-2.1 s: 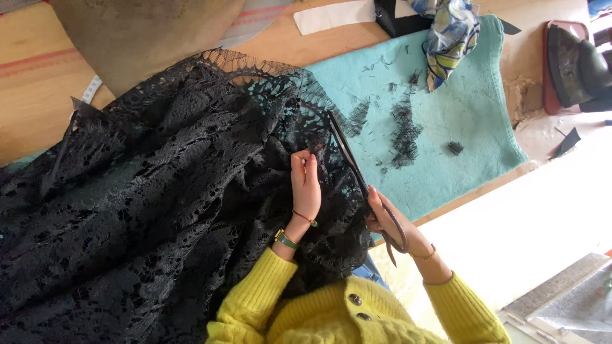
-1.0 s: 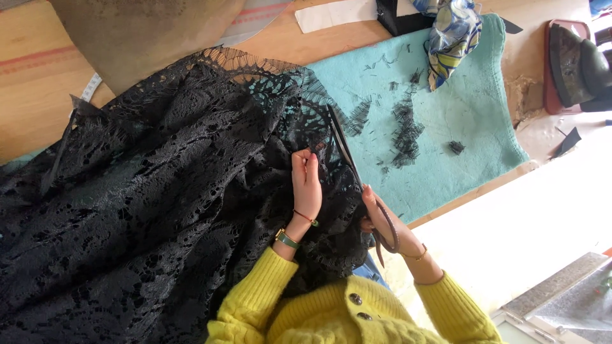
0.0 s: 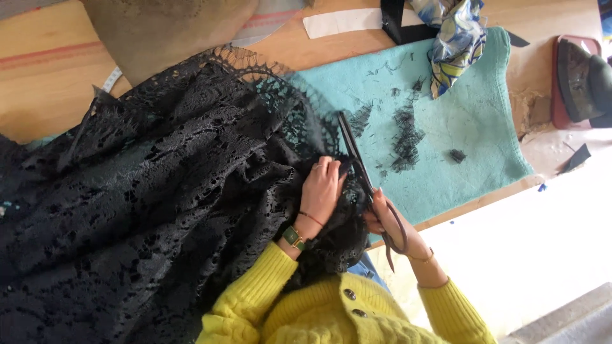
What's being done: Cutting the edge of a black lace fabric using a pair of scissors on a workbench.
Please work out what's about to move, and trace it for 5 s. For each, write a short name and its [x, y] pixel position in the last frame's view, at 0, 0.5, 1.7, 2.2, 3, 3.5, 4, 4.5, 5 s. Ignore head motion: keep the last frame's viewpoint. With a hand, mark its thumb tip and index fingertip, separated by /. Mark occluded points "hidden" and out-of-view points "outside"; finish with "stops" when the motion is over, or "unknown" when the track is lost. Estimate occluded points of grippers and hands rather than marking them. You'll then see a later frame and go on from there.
black lace fabric: [177, 201] [194, 217] [194, 220] [200, 205] [196, 215] [204, 208] stops
large tailor's scissors: [368, 188] [431, 223] [373, 119] [415, 129] [402, 122] [438, 211] [440, 199] [434, 191] [417, 209]
left hand: [347, 175]/[337, 163] [381, 230]/[368, 215] [265, 34]/[271, 40] [331, 115]/[329, 97] [358, 188]/[353, 184] stops
right hand: [377, 190]/[354, 194] [443, 233]/[416, 237] [381, 138]/[384, 127] [411, 148]/[419, 137] [400, 142]/[406, 131] [465, 228]/[424, 223] [450, 204]/[445, 220] [442, 206]/[440, 209] [432, 216]/[414, 217]

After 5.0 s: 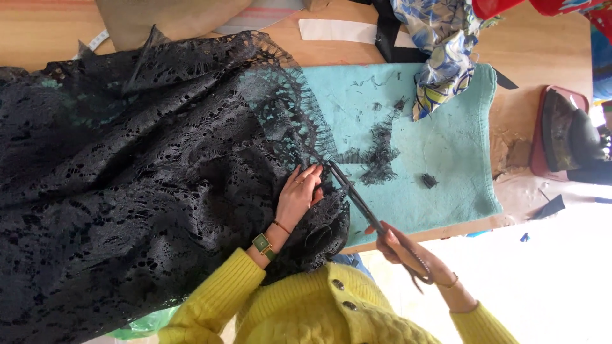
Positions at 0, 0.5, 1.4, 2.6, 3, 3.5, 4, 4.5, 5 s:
large tailor's scissors: [375, 222] [373, 223] [390, 199] [382, 202] [382, 200] [377, 194] [374, 198] [362, 215] [332, 219]
left hand: [319, 186]/[316, 184] [319, 186]/[317, 185] [323, 187]/[317, 184] [322, 187]/[316, 184] [322, 186]/[316, 184] [321, 186]/[316, 184] [322, 186]/[317, 183] [291, 171]/[290, 170] [288, 168]/[286, 166]
right hand: [387, 230]/[371, 230] [383, 224]/[364, 236] [401, 206]/[390, 217] [388, 206]/[383, 226] [388, 204]/[392, 224] [383, 198]/[387, 217] [378, 200]/[382, 220] [372, 219]/[360, 231] [334, 223]/[333, 218]

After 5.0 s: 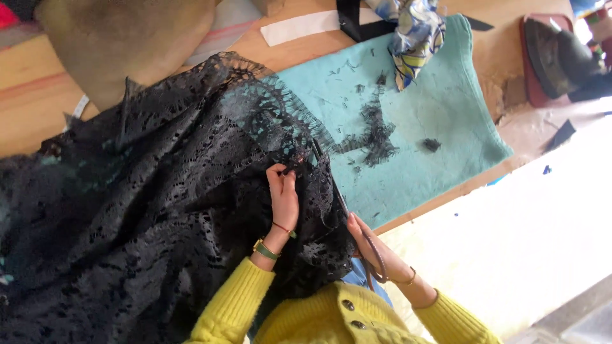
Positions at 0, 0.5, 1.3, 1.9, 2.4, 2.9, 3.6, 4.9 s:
black lace fabric: [167, 215] [162, 200] [161, 189] [161, 185] [162, 194] [162, 191] [164, 190] [184, 228]
large tailor's scissors: [346, 210] [323, 207] [320, 207] [324, 210] [332, 203] [334, 202] [340, 193] [403, 213]
left hand: [290, 174]/[287, 172] [284, 174]/[282, 170] [282, 178]/[284, 173] [282, 176]/[284, 171] [287, 180]/[286, 175] [288, 178]/[285, 175] [287, 176]/[283, 173] [354, 195]/[334, 188]
right hand: [348, 214]/[347, 209] [324, 211]/[317, 202] [326, 216]/[319, 211] [341, 216]/[326, 211] [342, 212]/[329, 208] [345, 209]/[337, 209] [342, 189]/[339, 190] [416, 220]/[395, 228]

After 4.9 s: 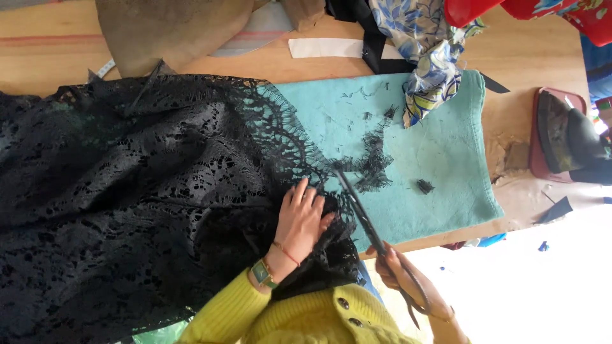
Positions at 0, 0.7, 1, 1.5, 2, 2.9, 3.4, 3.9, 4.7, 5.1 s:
large tailor's scissors: [377, 244] [385, 241] [377, 234] [366, 235] [352, 247] [353, 250] [389, 218] [399, 195] [391, 203] [391, 202]
left hand: [335, 214]/[318, 203] [325, 221]/[331, 208] [323, 219]/[328, 208] [324, 214]/[326, 206] [300, 200]/[299, 195] [310, 213]/[310, 199] [313, 205]/[317, 198] [309, 205]/[317, 201] [311, 216]/[320, 203] [313, 214]/[321, 202]
right hand: [387, 253]/[366, 257] [399, 249]/[373, 251] [389, 242]/[363, 243] [379, 248]/[357, 250] [355, 258]/[349, 243] [363, 263]/[341, 262] [398, 223]/[382, 230] [401, 204]/[397, 206] [399, 209]/[386, 220] [398, 202]/[395, 221]

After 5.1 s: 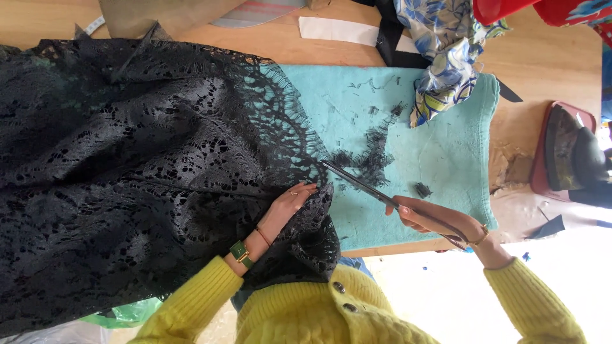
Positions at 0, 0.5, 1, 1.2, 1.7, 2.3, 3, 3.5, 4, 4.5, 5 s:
black lace fabric: [155, 175] [154, 173] [154, 172] [155, 172] [155, 173] [154, 174] [138, 191] stops
large tailor's scissors: [389, 202] [387, 199] [379, 195] [380, 194] [378, 192] [374, 194] [376, 235] [368, 217] [368, 228] [385, 215] [403, 156]
left hand: [306, 205]/[316, 193] [307, 201]/[316, 196] [309, 197]/[314, 192] [305, 202]/[314, 201] [305, 200]/[316, 199] [309, 199]/[311, 194] [308, 213]/[303, 193] [528, 305]/[579, 309] [503, 290]/[539, 261] [488, 243]/[504, 208] [425, 214]/[426, 178]
right hand: [396, 203]/[390, 222] [395, 201]/[399, 220] [387, 199]/[381, 214] [385, 197]/[385, 214] [385, 195]/[382, 210] [377, 199]/[376, 211] [401, 252]/[361, 247] [380, 252]/[377, 268] [396, 248]/[367, 232] [410, 226]/[374, 224] [424, 151]/[406, 180]

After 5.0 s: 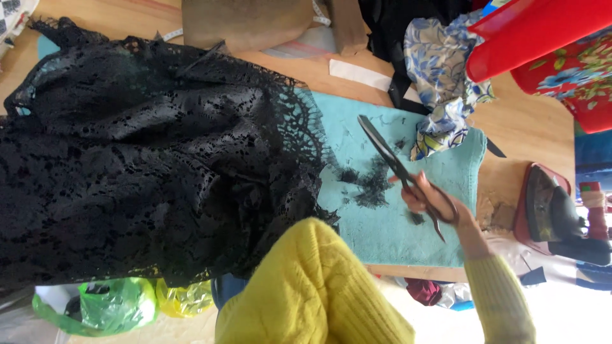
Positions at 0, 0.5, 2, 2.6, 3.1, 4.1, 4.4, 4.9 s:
black lace fabric: [174, 167] [166, 164] [187, 163] [183, 156] [184, 157] [183, 158] [187, 160] [191, 157]
large tailor's scissors: [402, 174] [349, 163] [335, 251] [326, 243] [332, 245] [351, 232] [353, 228] [374, 226]
left hand: [416, 224]/[419, 193] [327, 199]/[321, 169] [320, 204]/[326, 188] [318, 203]/[319, 198] stops
right hand: [419, 170]/[402, 196] [343, 181]/[355, 177] [337, 262]/[335, 257] [319, 250]/[326, 243] [333, 248]/[329, 242] [357, 236]/[341, 243] [359, 231]/[346, 243] [378, 232]/[368, 243]

